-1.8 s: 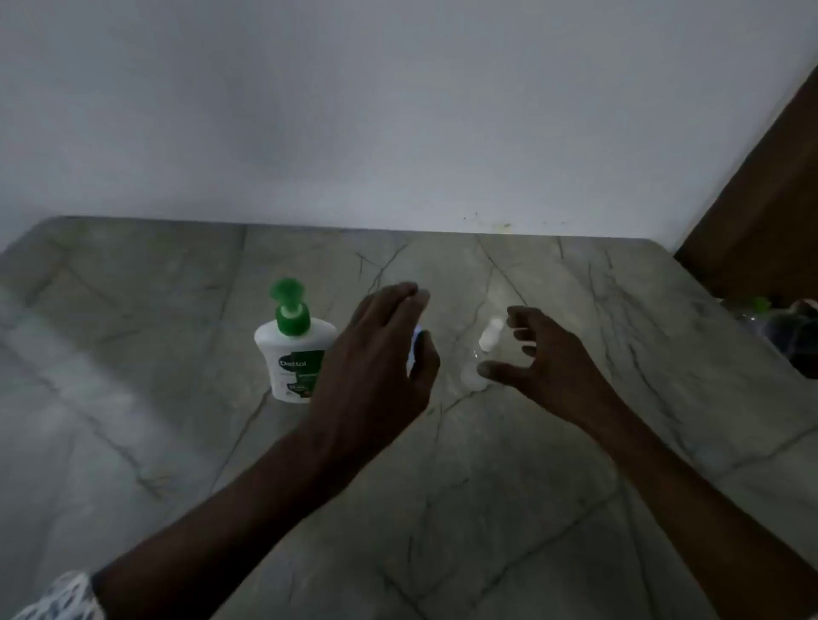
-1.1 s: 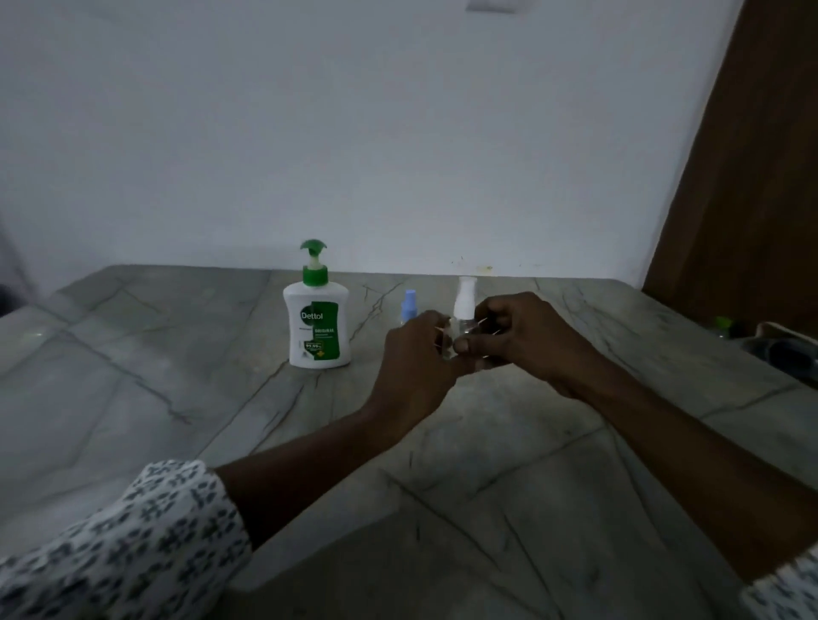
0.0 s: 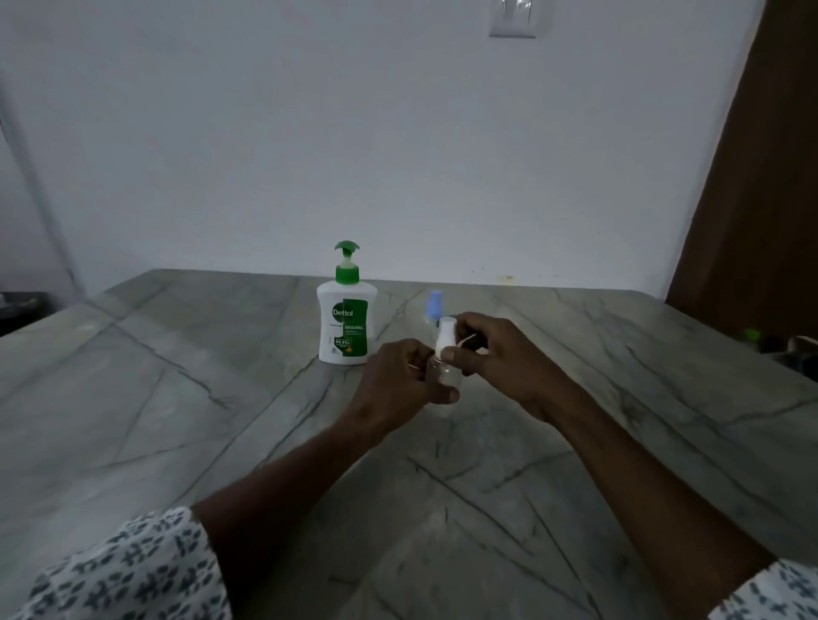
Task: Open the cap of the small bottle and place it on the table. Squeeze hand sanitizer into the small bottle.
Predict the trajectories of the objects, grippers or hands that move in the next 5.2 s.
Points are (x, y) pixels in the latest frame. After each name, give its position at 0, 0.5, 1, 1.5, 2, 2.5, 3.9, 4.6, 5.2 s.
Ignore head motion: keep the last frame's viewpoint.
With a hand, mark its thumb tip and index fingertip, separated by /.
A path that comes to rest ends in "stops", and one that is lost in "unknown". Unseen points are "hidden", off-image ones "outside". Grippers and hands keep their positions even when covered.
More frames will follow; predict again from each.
small clear plastic bottle: (444, 378) (443, 387) (442, 386) (443, 385) (443, 381) (442, 381) (442, 385) (443, 379) (432, 344)
white spray cap with tube: (446, 336) (446, 335) (446, 334) (474, 295) (493, 338) (494, 373) (490, 377) hidden hidden
white and green Dettol pump bottle: (346, 317) (346, 317) (346, 317) (346, 317) (346, 317) (346, 317) (339, 345) (322, 352) (323, 358)
left hand: (460, 396)/(439, 369) (460, 394)/(438, 369) (460, 397)/(439, 369) (459, 397)/(440, 371) (460, 401)/(436, 365) (466, 408)/(431, 344) (346, 348)/(331, 327) (261, 260)/(333, 271) (318, 251)/(350, 319)
right hand: (439, 352)/(441, 336) (429, 353)/(449, 325) (440, 351)/(443, 340) (467, 316)/(483, 271) (503, 344)/(489, 328) (507, 381)/(493, 349) (480, 342)/(472, 317) (424, 401)/(432, 354) (405, 360)/(417, 313)

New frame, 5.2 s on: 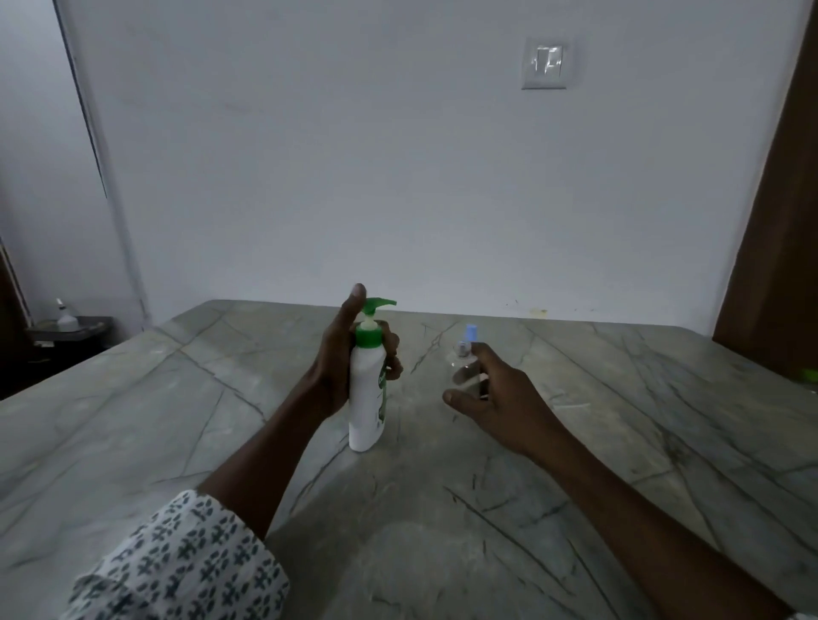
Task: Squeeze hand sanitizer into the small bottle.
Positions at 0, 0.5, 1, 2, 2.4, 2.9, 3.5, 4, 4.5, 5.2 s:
small clear plastic bottle: (469, 377) (469, 365) (475, 357) (463, 368) (466, 369) (477, 367) (476, 368) (475, 371) (470, 381) (473, 381)
white and green Dettol pump bottle: (367, 387) (380, 394) (384, 398) stops
left hand: (367, 290)/(393, 351) (416, 304)/(416, 369) (429, 309)/(428, 373) (430, 317)/(425, 373) (434, 312)/(433, 371) (436, 315)/(436, 373) (436, 314)/(439, 367) (436, 319)/(438, 368) stops
right hand: (443, 391)/(454, 347) (445, 374)/(458, 341) (448, 371)/(461, 331) (447, 361)/(444, 364) (448, 359)/(447, 359) (453, 364)/(455, 357) (453, 367)/(455, 357) (452, 371)/(452, 358) (451, 377)/(452, 356) (458, 368)/(451, 363)

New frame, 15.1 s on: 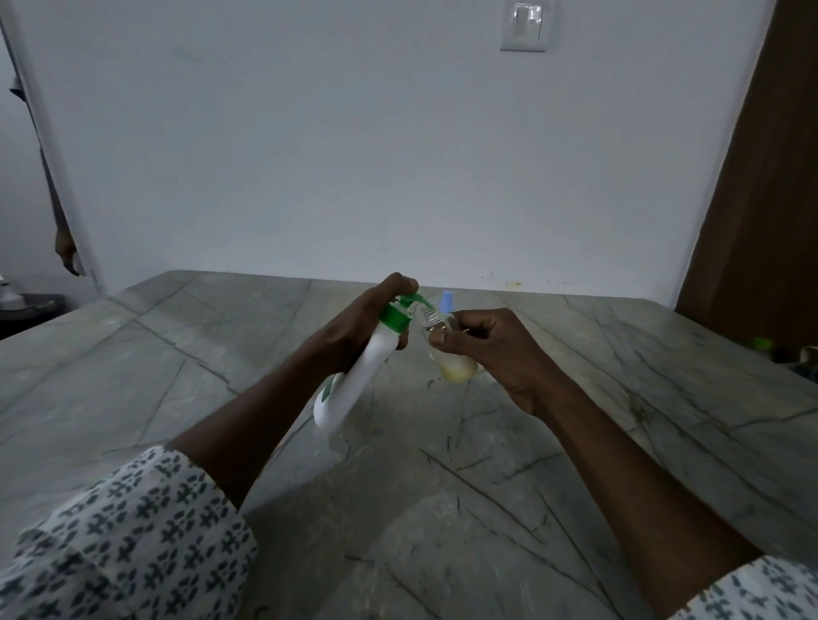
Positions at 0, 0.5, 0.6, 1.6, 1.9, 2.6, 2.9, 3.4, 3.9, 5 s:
small clear plastic bottle: (451, 349) (452, 348) (450, 349) (451, 342) (452, 346) (439, 325) (428, 320) (414, 315) stops
left hand: (418, 283)/(415, 321) (415, 281)/(416, 319) (414, 284)/(413, 322) (417, 279)/(417, 322) (416, 285)/(413, 325) (401, 266)/(418, 309) (382, 262)/(411, 297) (395, 306)/(354, 239) (384, 346)/(350, 253) (390, 334)/(358, 244)
right hand: (435, 333)/(427, 329) (436, 332)/(428, 324) (433, 335)/(427, 327) (437, 330)/(430, 318) (435, 336)/(429, 329) (422, 312)/(419, 300) (404, 303)/(406, 306) (386, 298)/(398, 306) (389, 300)/(394, 292) (391, 298)/(396, 294)

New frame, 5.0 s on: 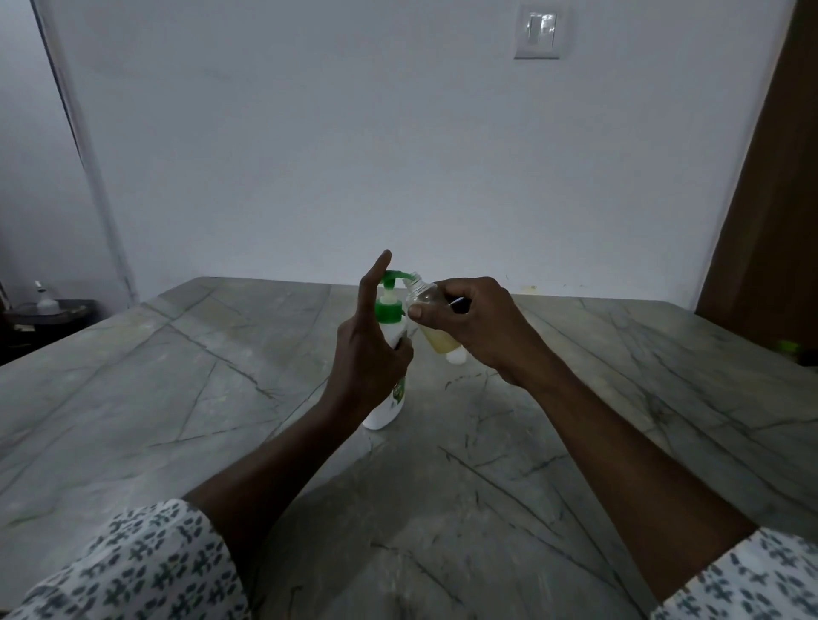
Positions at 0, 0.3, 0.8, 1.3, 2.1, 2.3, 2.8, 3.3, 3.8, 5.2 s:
small clear plastic bottle: (435, 320) (446, 318) (460, 347) (451, 352) (449, 357) (449, 361) (453, 358) (460, 357) (448, 360) (446, 363)
left hand: (410, 337)/(380, 253) (411, 338)/(393, 253) (403, 348)/(423, 271) (407, 347)/(420, 269) (403, 345)/(423, 276) stops
right hand: (411, 303)/(415, 299) (419, 303)/(424, 302) (437, 334)/(440, 320) (434, 334)/(434, 326) (433, 341)/(432, 330) (430, 345)/(431, 331) (435, 343)/(437, 336) stops

